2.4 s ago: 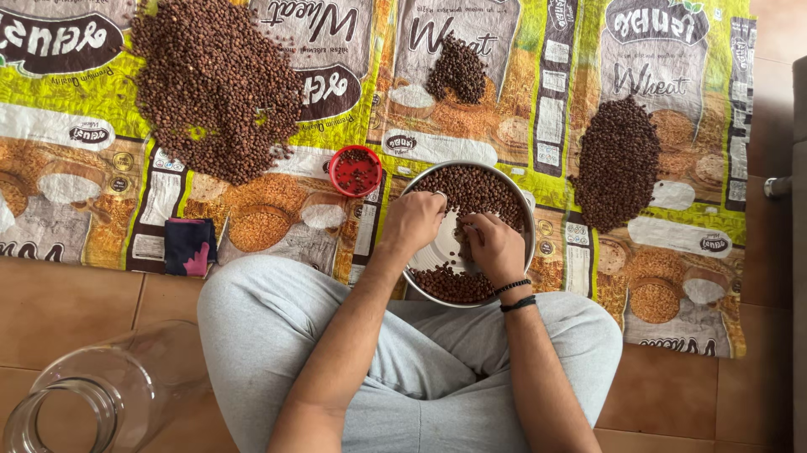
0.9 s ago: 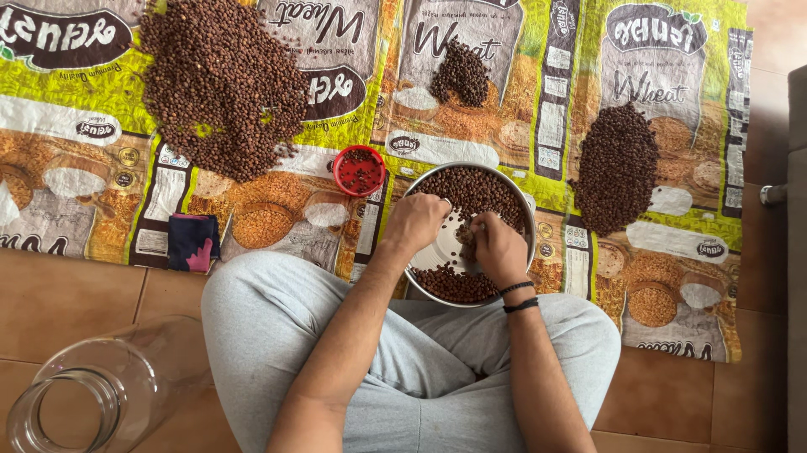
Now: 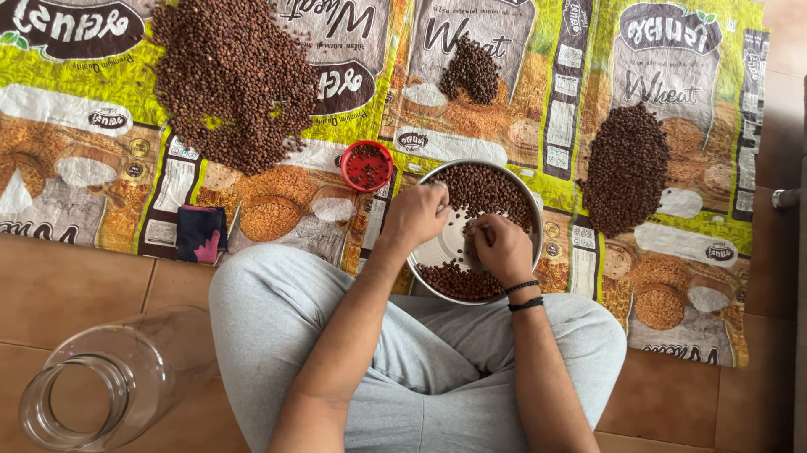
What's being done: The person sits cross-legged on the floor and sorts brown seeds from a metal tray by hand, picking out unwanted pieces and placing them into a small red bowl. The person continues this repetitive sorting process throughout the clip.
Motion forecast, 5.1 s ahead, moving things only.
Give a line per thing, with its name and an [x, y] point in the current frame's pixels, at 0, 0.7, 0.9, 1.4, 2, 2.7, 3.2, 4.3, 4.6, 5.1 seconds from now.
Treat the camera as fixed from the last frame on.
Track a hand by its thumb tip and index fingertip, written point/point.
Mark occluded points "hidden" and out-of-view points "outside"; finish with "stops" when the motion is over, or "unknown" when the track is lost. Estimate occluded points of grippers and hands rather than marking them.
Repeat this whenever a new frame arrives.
brown seeds: [473, 219] [480, 225] [480, 229] [483, 231] [484, 227] [480, 221] [483, 231] [476, 226] stops
left hand: [446, 206]/[438, 207] [443, 184]/[438, 193] [447, 189]/[450, 199] [463, 229]/[465, 236] [473, 251]/[476, 252] [504, 230]/[502, 254] [478, 222]/[472, 228] [457, 226]/[461, 222] [457, 244]/[463, 243] [445, 243]/[457, 237]
right hand: [478, 232]/[478, 229] [511, 246]/[507, 239] [534, 248]/[535, 238] [512, 249]/[509, 244] [528, 251]/[524, 245] [518, 228]/[513, 218] [520, 247]/[513, 233] [492, 253]/[483, 231] [495, 244]/[487, 223] [491, 244]/[481, 227]

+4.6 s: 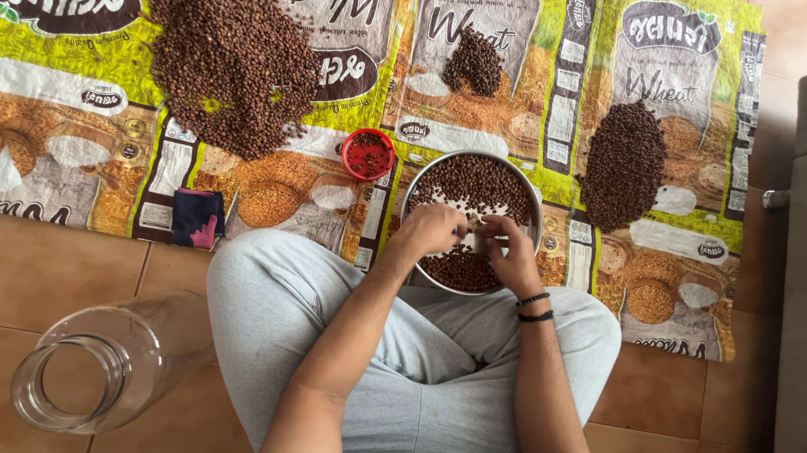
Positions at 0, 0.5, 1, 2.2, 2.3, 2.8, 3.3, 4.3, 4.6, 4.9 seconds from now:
brown seeds: [473, 220] [471, 219] [470, 220] [474, 220] [473, 220] [469, 222] [476, 217] [485, 217] stops
left hand: [454, 239]/[460, 238] [441, 238]/[454, 232] [439, 243]/[450, 234] [445, 204]/[441, 202] [457, 201]/[450, 198] [395, 160]/[411, 177] [398, 152]/[407, 177] [468, 220]/[470, 225] [472, 224]/[470, 233] [476, 223]/[470, 233]
right hand: [492, 239]/[485, 218] [488, 239]/[479, 222] [474, 246]/[468, 230] [463, 250]/[449, 235] [466, 243]/[454, 230] [464, 239]/[446, 233] [569, 224]/[562, 214] [528, 231]/[523, 210] [553, 230]/[555, 216] [518, 233]/[517, 230]

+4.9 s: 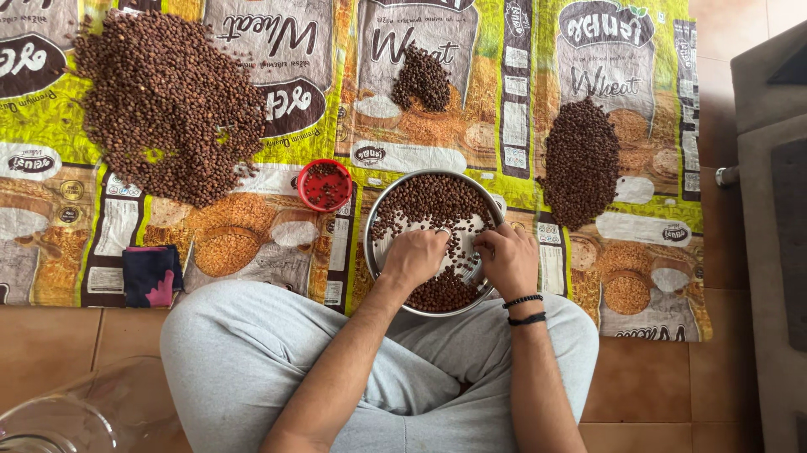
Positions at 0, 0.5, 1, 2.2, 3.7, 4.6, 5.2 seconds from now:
left hand: [438, 241]/[433, 252] [424, 213]/[426, 231] [444, 232]/[444, 228] [436, 217]/[439, 213] [444, 236]/[446, 240] [457, 229]/[454, 231] [458, 245]/[454, 245]
right hand: [479, 246]/[478, 243] [516, 237]/[521, 224] [473, 235]/[477, 232] [459, 231]/[456, 228] [472, 237]/[479, 235] [485, 242]/[486, 236] [486, 241]/[489, 239]

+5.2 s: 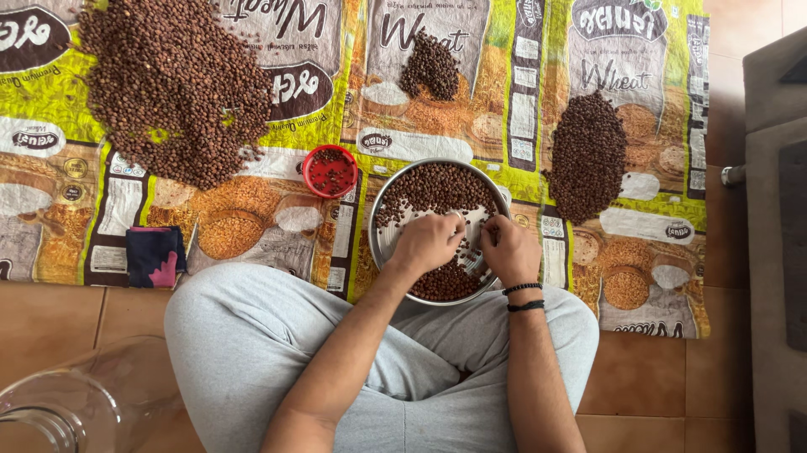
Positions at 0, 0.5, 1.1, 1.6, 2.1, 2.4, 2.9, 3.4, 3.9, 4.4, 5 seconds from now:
left hand: [458, 232]/[454, 233] [447, 234]/[448, 240] [456, 236]/[456, 241] [450, 210]/[452, 222] [452, 234]/[449, 229] [476, 222]/[484, 261] [475, 230]/[477, 258] [459, 213]/[460, 229] [473, 231]/[473, 231] [467, 233]/[469, 235] [467, 232]/[466, 234]
right hand: [486, 230]/[489, 228] [502, 222]/[498, 218] [491, 229]/[488, 222] [478, 238]/[478, 233] [471, 256]/[471, 253] [523, 240]/[520, 236] [503, 235]/[499, 221] [497, 233]/[487, 214] [501, 234]/[500, 220] [495, 240]/[494, 232] [518, 233]/[523, 235]

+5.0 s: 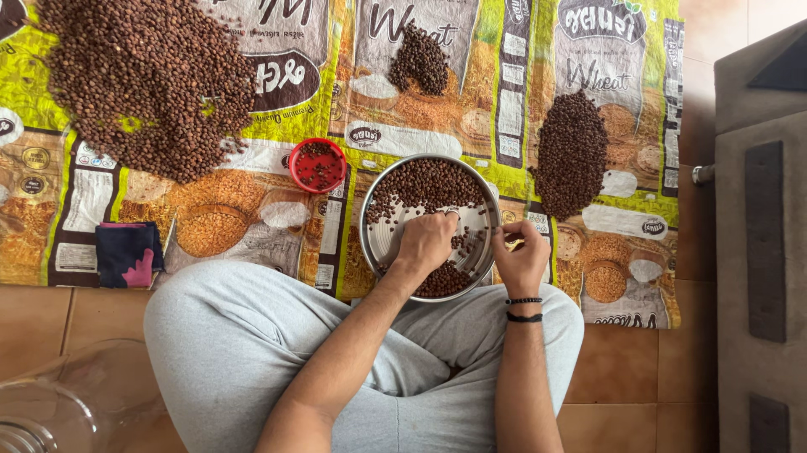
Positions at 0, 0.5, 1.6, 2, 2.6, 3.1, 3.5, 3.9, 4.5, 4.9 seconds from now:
brown seeds: [454, 228] [453, 231] [451, 224] [446, 221] [441, 227] [427, 222] [425, 224] [415, 220] [407, 217] [408, 218]
left hand: [448, 227]/[447, 229] [470, 211]/[469, 213] [452, 228]/[450, 234] [454, 229]/[453, 234] [440, 200]/[440, 217] [467, 256]/[469, 280] [409, 222]/[410, 239] [378, 220]/[393, 218] [388, 230]/[392, 231] [397, 238]/[398, 239]
right hand: [500, 229]/[505, 230] [493, 230]/[493, 226] [488, 234]/[488, 228] [493, 234]/[491, 228] [471, 252]/[471, 251] [469, 273]/[466, 263] [476, 238]/[471, 229] [452, 249]/[443, 244] [426, 219]/[421, 217] [426, 221]/[425, 217]

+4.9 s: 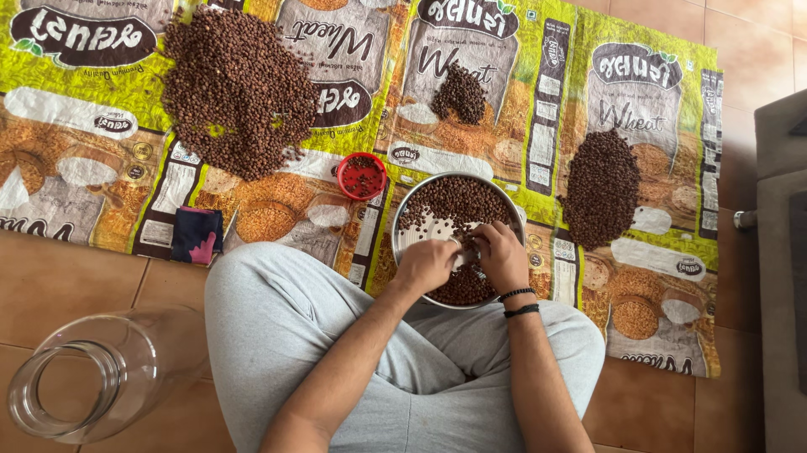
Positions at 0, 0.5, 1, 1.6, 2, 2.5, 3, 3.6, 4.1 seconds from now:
left hand: [451, 255]/[451, 256] [447, 248]/[451, 243] [452, 231]/[451, 237] [359, 129]/[366, 150] [328, 112]/[358, 126] [345, 121]/[354, 120] [442, 233]/[445, 228] [442, 237]/[449, 234] [440, 242]/[451, 240]
right hand: [478, 238]/[477, 235] [474, 239]/[471, 235] [467, 238]/[470, 237] [507, 233]/[506, 227] [504, 233]/[502, 227] [489, 249]/[484, 228] [493, 248]/[479, 236] [472, 250]/[456, 242] [465, 250]/[459, 244]

